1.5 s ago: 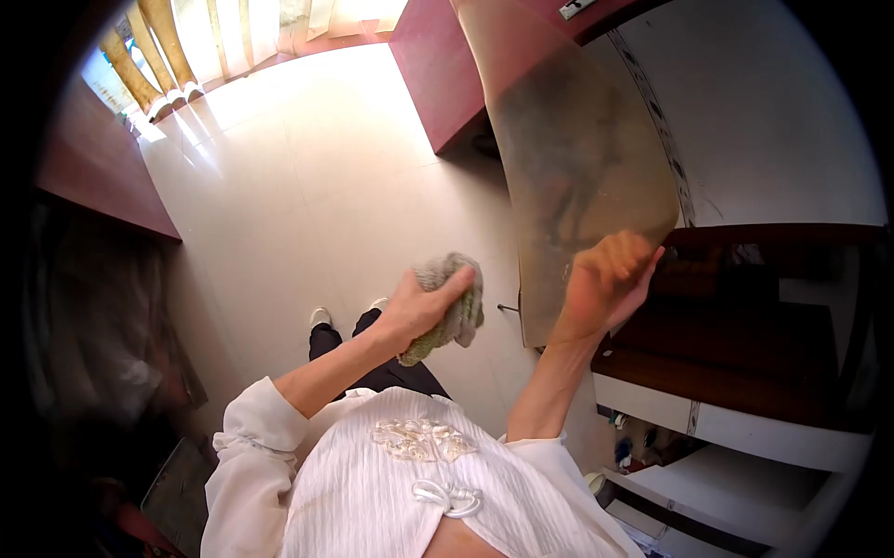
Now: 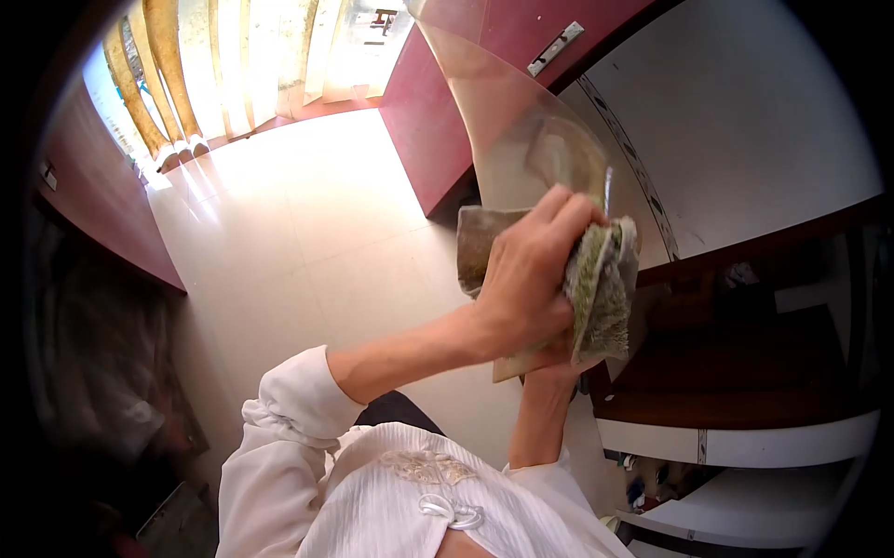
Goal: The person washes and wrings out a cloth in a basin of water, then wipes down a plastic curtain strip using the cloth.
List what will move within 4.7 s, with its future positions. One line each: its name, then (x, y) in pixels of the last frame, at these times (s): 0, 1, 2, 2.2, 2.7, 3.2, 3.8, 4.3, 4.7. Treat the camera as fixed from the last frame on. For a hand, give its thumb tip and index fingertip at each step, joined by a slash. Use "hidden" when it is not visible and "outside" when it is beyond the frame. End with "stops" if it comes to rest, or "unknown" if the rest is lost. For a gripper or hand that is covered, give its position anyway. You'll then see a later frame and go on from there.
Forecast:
green-grey cloth: (594, 286) (592, 279) (400, 324) (376, 349) (305, 374) (334, 296) (361, 294) (327, 231) (292, 268)
translucent plastic curtain strip: (517, 133) (528, 136) (415, 176) (382, 200) (336, 226) (337, 161) (330, 167) (347, 149) (361, 182)
left hand: (594, 271)/(592, 235) (592, 283)/(608, 250) (401, 303)/(411, 300) (373, 318)/(384, 316) (304, 331)/(313, 331) (344, 330)/(342, 303) (387, 319)/(381, 310) (354, 247)/(347, 239) (303, 231)/(319, 230)
right hand: (626, 300)/(596, 260) (602, 315)/(593, 329) (476, 337)/(480, 332) (508, 314)/(466, 311) (397, 265)/(359, 262) (383, 260)/(345, 241) (405, 258)/(376, 223) (410, 265)/(383, 235) (435, 259)/(399, 238)

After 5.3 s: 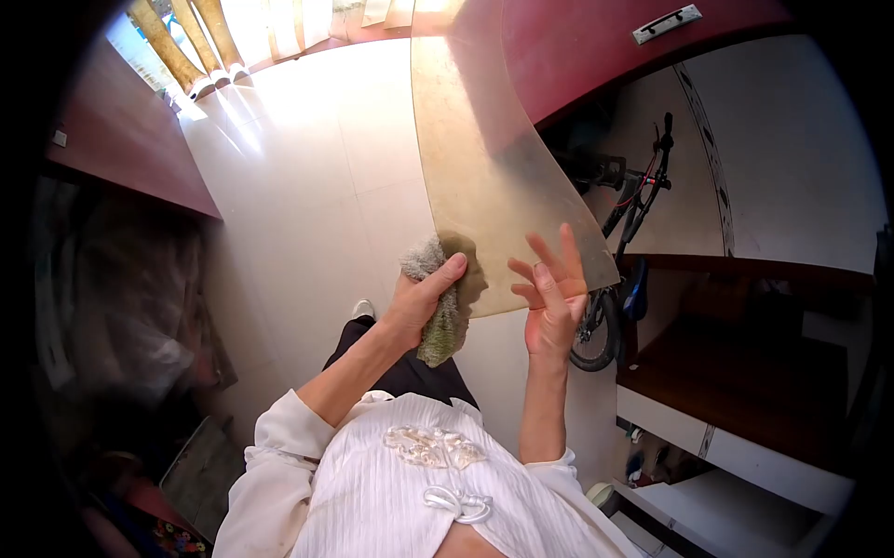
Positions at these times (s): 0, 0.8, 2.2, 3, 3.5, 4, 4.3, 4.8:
green-grey cloth: (444, 297) (521, 177) (538, 86) (523, 119) (516, 169) (532, 142) (514, 148) (459, 128)
translucent plastic curtain strip: (482, 153) (553, 87) (524, 40) (536, 51) (525, 69) (531, 59) stops
left hand: (463, 257)/(468, 252) (541, 157)/(533, 153) (546, 109)/(535, 94) (530, 94)/(529, 100) (517, 127)/(527, 147) (549, 132)/(541, 128) (536, 138)/(530, 135) (442, 103)/(467, 109)
right hand: (540, 262)/(560, 229) (589, 156)/(592, 129) (589, 121)/(557, 113) (598, 117)/(575, 112) (589, 127)/(577, 127) (582, 120)/(571, 118) (569, 129)/(561, 123) (593, 123)/(580, 120)

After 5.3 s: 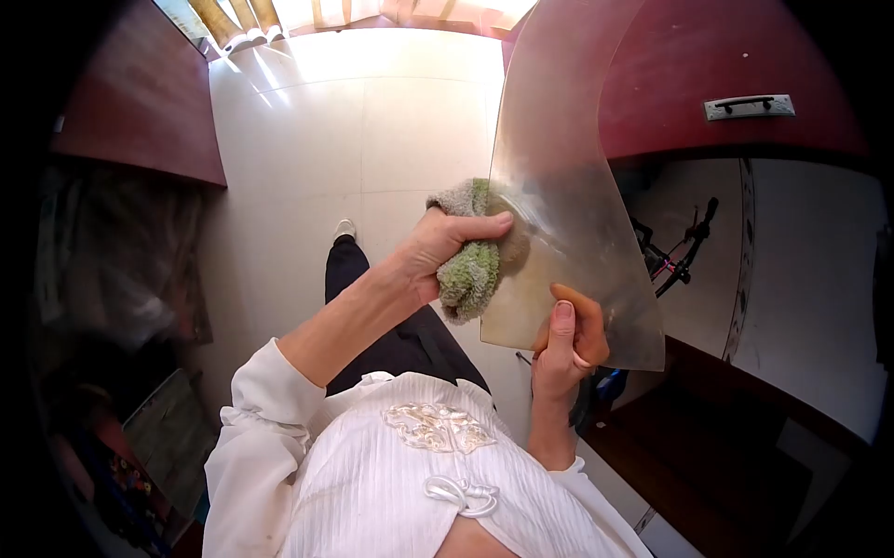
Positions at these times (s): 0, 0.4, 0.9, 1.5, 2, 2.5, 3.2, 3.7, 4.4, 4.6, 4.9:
green-grey cloth: (472, 251) (480, 272) (430, 251) (515, 219) (486, 264) (363, 251) (244, 303) hidden (321, 279) (250, 249) (243, 259)
translucent plastic curtain strip: (559, 160) (554, 165) (532, 156) (556, 131) (559, 123) (445, 57) (472, 18) hidden (570, 23) (401, 2) (373, 31)
left hand: (510, 221)/(512, 219) (512, 255)/(518, 262) (440, 238)/(452, 238) (513, 173)/(536, 185) (489, 242)/(492, 237) (362, 250)/(371, 227) (239, 311)/(260, 272) unknown
right hand: (565, 304)/(558, 289) (562, 302)/(555, 292) (510, 314)/(504, 309) (534, 355)/(519, 364) (494, 336)/(483, 344) (494, 257)/(506, 238) (261, 64)/(346, 76) unknown

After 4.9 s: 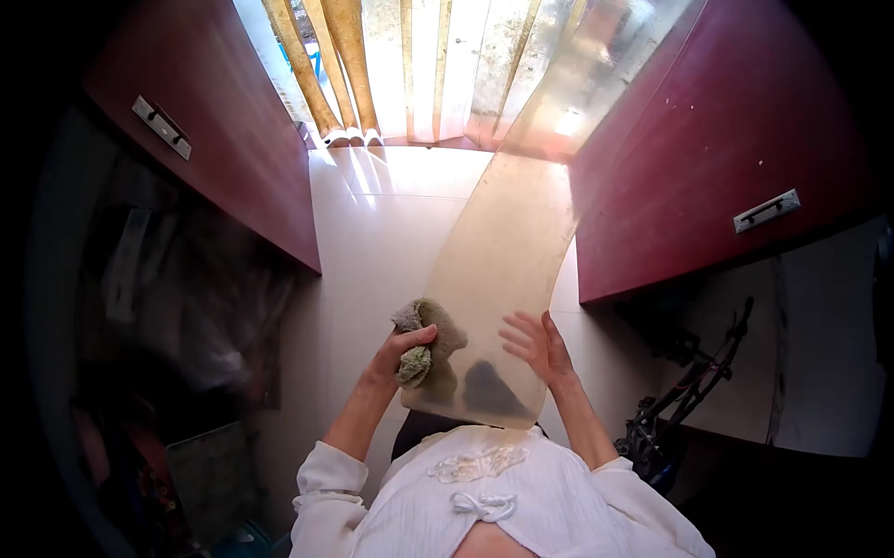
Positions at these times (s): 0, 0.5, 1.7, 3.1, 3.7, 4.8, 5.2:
green-grey cloth: (425, 349) (411, 312) (496, 331) (517, 493) (461, 512) (542, 510) (662, 336)
translucent plastic curtain strip: (520, 202) (565, 207) (633, 262) (603, 421) (575, 407) (643, 327) (658, 378)
left hand: (433, 323)/(443, 321) (461, 330)/(450, 317) (493, 290)/(520, 306) (523, 502)/(532, 484) (475, 515)/(480, 502) (533, 522)/(546, 504) (669, 362)/(680, 326)
right hand: (543, 310)/(526, 306) (527, 332)/(522, 307) (552, 441)/(541, 441) (547, 496)/(541, 501) (545, 479)/(539, 486) (515, 525)/(503, 520) outside/(509, 557)

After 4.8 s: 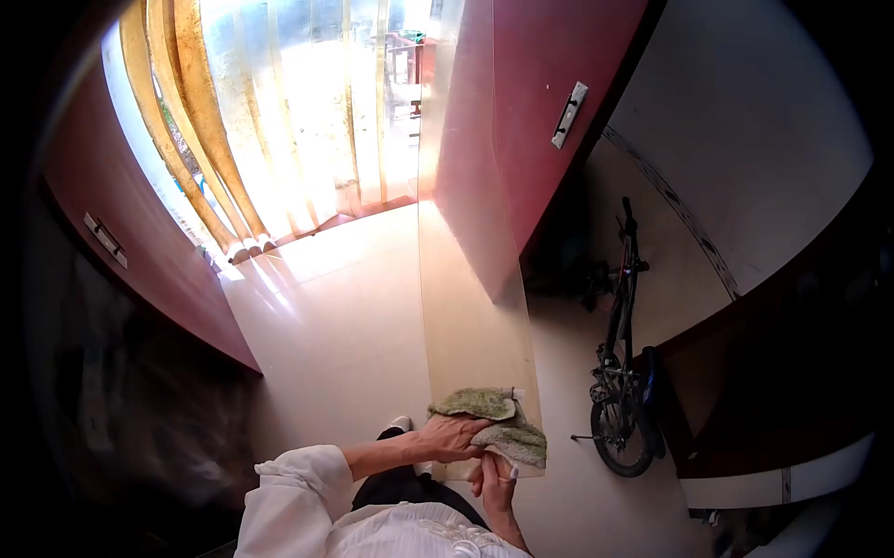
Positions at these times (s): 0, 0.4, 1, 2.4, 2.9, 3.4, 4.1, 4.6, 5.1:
green-grey cloth: (492, 423) (497, 227) (518, 450) (498, 277) (537, 367) (438, 99) (507, 447) (493, 201) (447, 184)
translucent plastic curtain strip: (468, 223) (498, 241) (511, 275) (500, 294) (506, 246) (548, 201) (538, 216) (546, 162) (463, 92)
left hand: (489, 437)/(494, 418) (519, 243)/(506, 211) (509, 475)/(519, 447) (525, 297)/(530, 271) (535, 378)/(560, 353) (446, 90)/(451, 94) (531, 430)/(533, 431) (506, 179)/(518, 192) (459, 163)/(470, 170)
right hand: (483, 459)/(470, 460) (511, 480)/(491, 487) (527, 469)/(517, 472) (505, 492)/(490, 497) (539, 503)/(526, 510) (578, 515)/(565, 524) (568, 475)/(554, 483) (548, 472)/(537, 479) (512, 406)/(524, 407)

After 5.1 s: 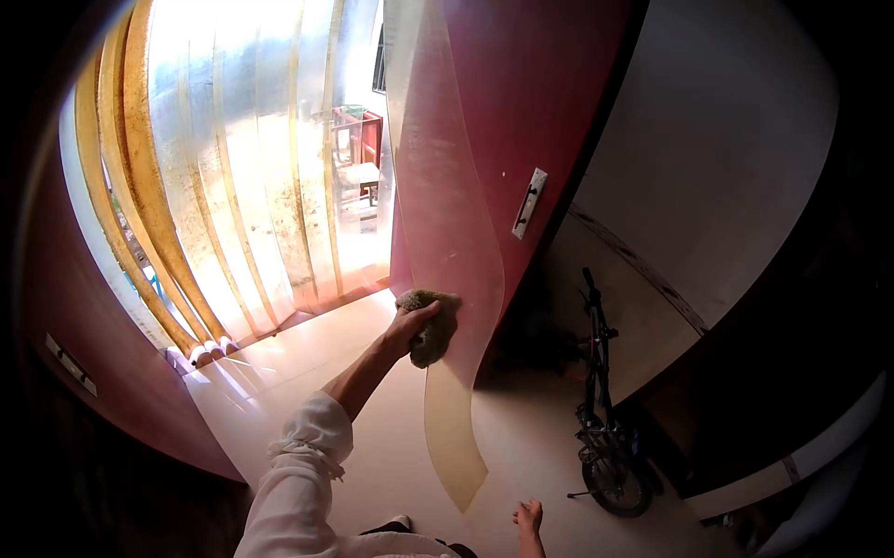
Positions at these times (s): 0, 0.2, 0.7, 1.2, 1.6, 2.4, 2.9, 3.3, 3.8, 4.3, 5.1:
green-grey cloth: (429, 325) (394, 320) (382, 301) (408, 193) (417, 116) (300, 269) (314, 230) (319, 164) (357, 94) (361, 23) outside
translucent plastic curtain strip: (444, 237) (411, 202) (400, 166) (425, 140) (420, 133) (382, 112) (374, 77) stops
translucent plastic curtain strip: (352, 160) (352, 160) (352, 160) (352, 160) (352, 160) (352, 160) (352, 160) (339, 80) (358, 79) (366, 81) (358, 60)
left hand: (439, 302)/(449, 306) (409, 304)/(419, 305) (390, 292)/(394, 296) (380, 165)/(412, 180) (420, 111)/(429, 123) (299, 262)/(303, 266) (312, 220)/(308, 232) (312, 164)/(311, 165) (362, 98)/(362, 95) (370, 37)/(377, 34) outside
right hand: (516, 501)/(526, 498) (498, 430)/(504, 425) (434, 260)/(443, 264) (441, 255)/(455, 272) (436, 247)/(447, 264) (380, 208)/(381, 210) (345, 125)/(351, 126) (343, 123)/(345, 127) (355, 136)/(355, 134) (368, 137)/(368, 134) (361, 134)/(358, 131)

